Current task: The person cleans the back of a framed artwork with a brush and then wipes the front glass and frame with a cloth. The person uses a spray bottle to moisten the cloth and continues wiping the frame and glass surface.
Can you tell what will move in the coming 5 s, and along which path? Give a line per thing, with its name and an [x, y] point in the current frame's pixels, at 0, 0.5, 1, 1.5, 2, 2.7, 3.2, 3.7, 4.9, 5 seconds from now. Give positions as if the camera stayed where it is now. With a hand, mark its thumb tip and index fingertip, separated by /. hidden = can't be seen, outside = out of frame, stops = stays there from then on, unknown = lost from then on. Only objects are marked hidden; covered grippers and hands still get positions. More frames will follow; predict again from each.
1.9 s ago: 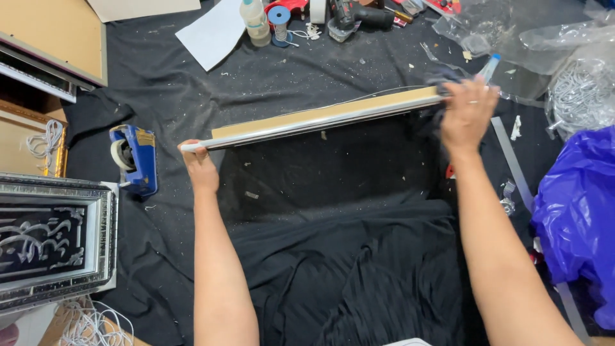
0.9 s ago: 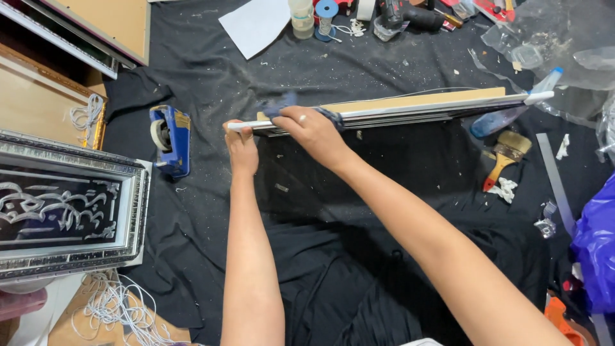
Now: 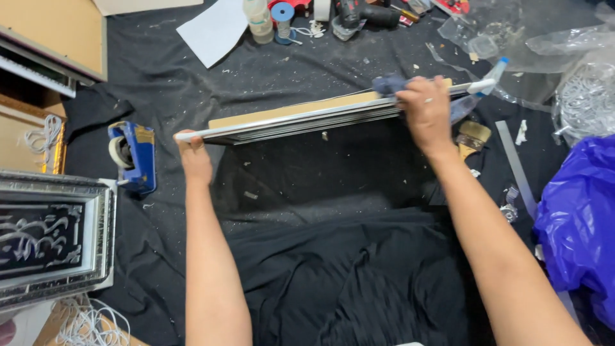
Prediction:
silver-framed calligraphy artwork: [327, 117] [336, 116] [313, 111] [312, 114] [314, 108] [312, 104] [312, 105] [309, 105] [306, 110] [306, 110]
dark blue wiping cloth: [399, 88] [428, 88] [409, 85] [468, 96] [404, 133] [416, 122] [405, 135] [403, 135] [449, 81] [451, 74]
left hand: [193, 135]/[192, 133] [325, 122]/[322, 109] [294, 113]/[292, 103] [304, 114]/[300, 95] [345, 87]/[322, 92] [341, 81]/[322, 91] [341, 81]/[321, 90] [340, 81]/[321, 91] [341, 85]/[322, 95] [342, 87]/[322, 96]
right hand: [396, 101]/[398, 93] [425, 102]/[426, 86] [409, 96]/[410, 83] [492, 93]/[498, 83] [415, 128]/[421, 118] [427, 115]/[437, 110] [414, 130]/[416, 124] [410, 139]/[413, 127] [451, 73]/[447, 63] [439, 81]/[436, 69]

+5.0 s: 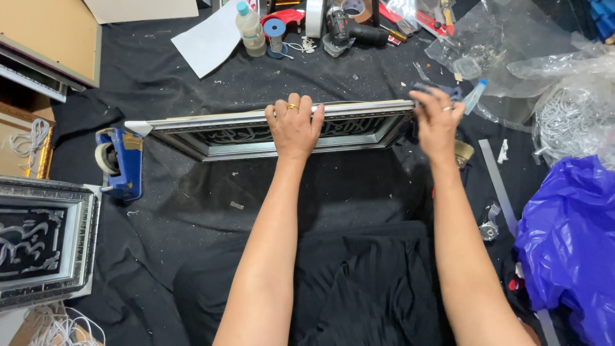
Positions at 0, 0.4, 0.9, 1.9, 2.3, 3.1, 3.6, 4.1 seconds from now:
silver-framed calligraphy artwork: [290, 128] [292, 133] [294, 144] [295, 131] [287, 124] [286, 120] [287, 120] [290, 116]
dark blue wiping cloth: [430, 98] [418, 130] [402, 93] [148, 135] [166, 126] [186, 161] [184, 164] [145, 119]
left hand: [325, 107]/[306, 114] [323, 111]/[306, 118] [327, 124]/[304, 93] [131, 136]/[135, 123] [153, 139]/[142, 134] [175, 149]/[183, 147] [164, 149]/[177, 146] [142, 115]/[151, 112]
right hand: [420, 104]/[417, 93] [438, 115]/[444, 100] [392, 103]/[389, 92] [392, 98]/[392, 100] [321, 78]/[332, 90] [327, 76]/[326, 90] [328, 73]/[327, 86] [322, 73]/[326, 86]

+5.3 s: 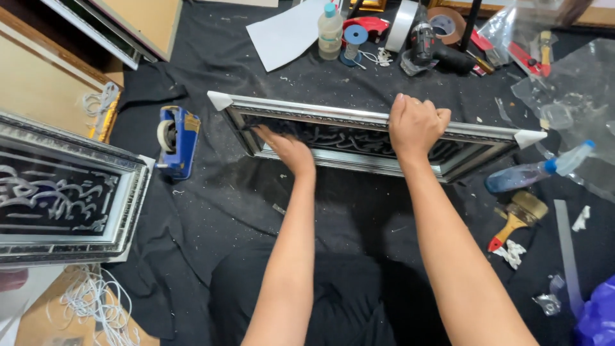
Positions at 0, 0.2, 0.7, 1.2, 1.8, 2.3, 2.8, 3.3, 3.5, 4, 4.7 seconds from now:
silver-framed calligraphy artwork: [360, 137] [366, 138] [363, 138] [365, 144] [357, 156] [370, 178] [358, 182] stops
dark blue wiping cloth: [269, 128] [308, 132] [310, 138] [230, 144] [250, 163] [268, 188] [271, 191] [272, 182] [318, 192] [421, 225] [434, 218]
left hand: [291, 139]/[267, 127] [323, 140]/[301, 128] [311, 149]/[316, 134] [239, 156]/[221, 130] [236, 155]/[216, 138] [257, 178]/[251, 162] [257, 181]/[256, 171] [267, 181]/[257, 167] [311, 191]/[303, 176] [326, 217]/[309, 201] [251, 257]/[253, 242]
right hand: [401, 98]/[402, 113] [401, 92]/[403, 109] [398, 92]/[402, 109] [395, 109]/[398, 119] [462, 181]/[473, 170] [485, 200]/[499, 191] [462, 199]/[474, 190] [447, 207]/[462, 195] [408, 206]/[408, 196] [425, 216]/[436, 207] [466, 218]/[463, 209]

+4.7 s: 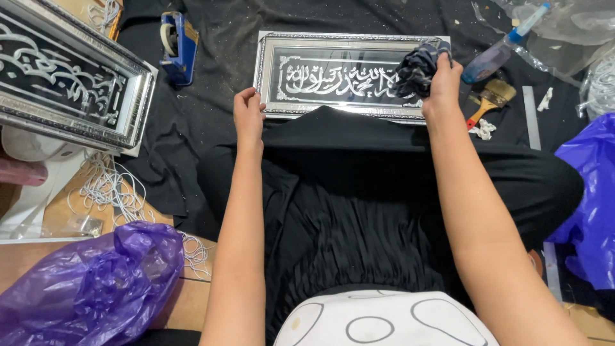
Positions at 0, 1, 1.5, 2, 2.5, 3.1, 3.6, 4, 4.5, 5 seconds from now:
silver-framed calligraphy artwork: [353, 77] [353, 77] [353, 77] [353, 77] [353, 77] [353, 77] [349, 84] [348, 87] [355, 96] [356, 86]
dark blue wiping cloth: [419, 69] [406, 97] [401, 98] [400, 88] [392, 92] [426, 82] [424, 77] [386, 95] stops
left hand: [254, 95]/[255, 90] [336, 109]/[330, 110] [370, 147]/[356, 153] [333, 189]/[321, 192] [339, 152]/[329, 142] [345, 155]/[332, 153] [259, 100]/[243, 101] [260, 94]/[243, 100] [257, 82]/[255, 97] [258, 72]/[248, 74]
right hand: [446, 54]/[445, 58] [422, 77]/[427, 76] [414, 79]/[419, 78] [414, 69]/[417, 68] [404, 73]/[407, 72] [443, 61]/[460, 61] [414, 90]/[420, 86] [444, 91]/[459, 86] [459, 112]/[463, 121] [386, 109]/[381, 94]

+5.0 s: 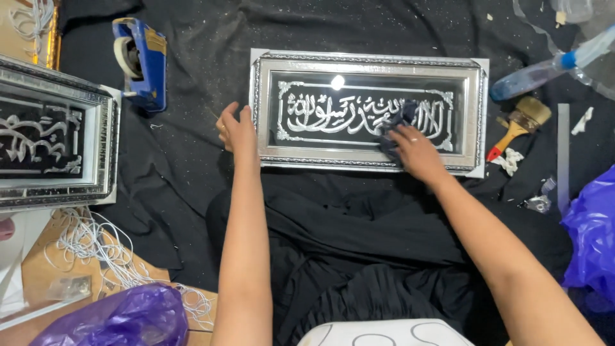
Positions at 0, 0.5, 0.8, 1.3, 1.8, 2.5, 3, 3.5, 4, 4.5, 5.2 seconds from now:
dark blue wiping cloth: [399, 128] [336, 125] [291, 122] [351, 124] [433, 100] [324, 88] [420, 75] [464, 73] [283, 76] [470, 106] [282, 114]
left hand: [251, 110]/[238, 108] [258, 126]/[254, 126] [263, 128]/[255, 129] [261, 129]/[254, 125] [257, 127]/[252, 125] [269, 130]/[252, 121] [269, 124]/[253, 118] [271, 123]/[253, 118] [268, 124]/[253, 117] [269, 125]/[253, 118] [264, 131]/[254, 119]
right hand: [401, 143]/[397, 126] [327, 132]/[327, 117] [307, 139]/[296, 128] [334, 142]/[337, 127] [427, 117]/[437, 104] [324, 107]/[328, 88] [390, 94]/[406, 78] [430, 91]/[450, 78] [273, 111]/[272, 89] [440, 123]/[457, 109] [276, 148]/[274, 125]

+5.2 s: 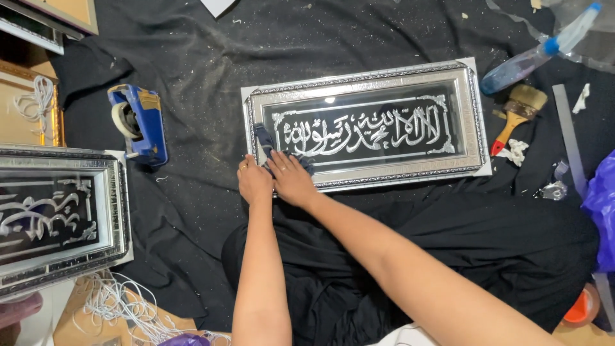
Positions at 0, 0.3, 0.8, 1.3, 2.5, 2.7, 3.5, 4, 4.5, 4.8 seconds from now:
dark blue wiping cloth: [274, 149] [343, 147] [360, 154] [282, 164] [375, 154] [307, 171] [278, 114] [384, 99] [442, 85] [448, 137]
left hand: [259, 168]/[248, 159] [254, 170]/[248, 158] [247, 164]/[245, 161] [252, 160]/[248, 161] [250, 164]/[250, 162] [249, 164]/[251, 162] [266, 162]/[247, 161] [265, 161]/[247, 160] stops
right hand: [274, 183]/[268, 161] [354, 160]/[349, 147] [343, 161]/[341, 152] [287, 178]/[285, 178] [377, 163]/[378, 160] [309, 175]/[306, 169] [279, 115]/[276, 113] [394, 105]/[390, 96] [443, 96]/[453, 94] [452, 142]/[456, 146]

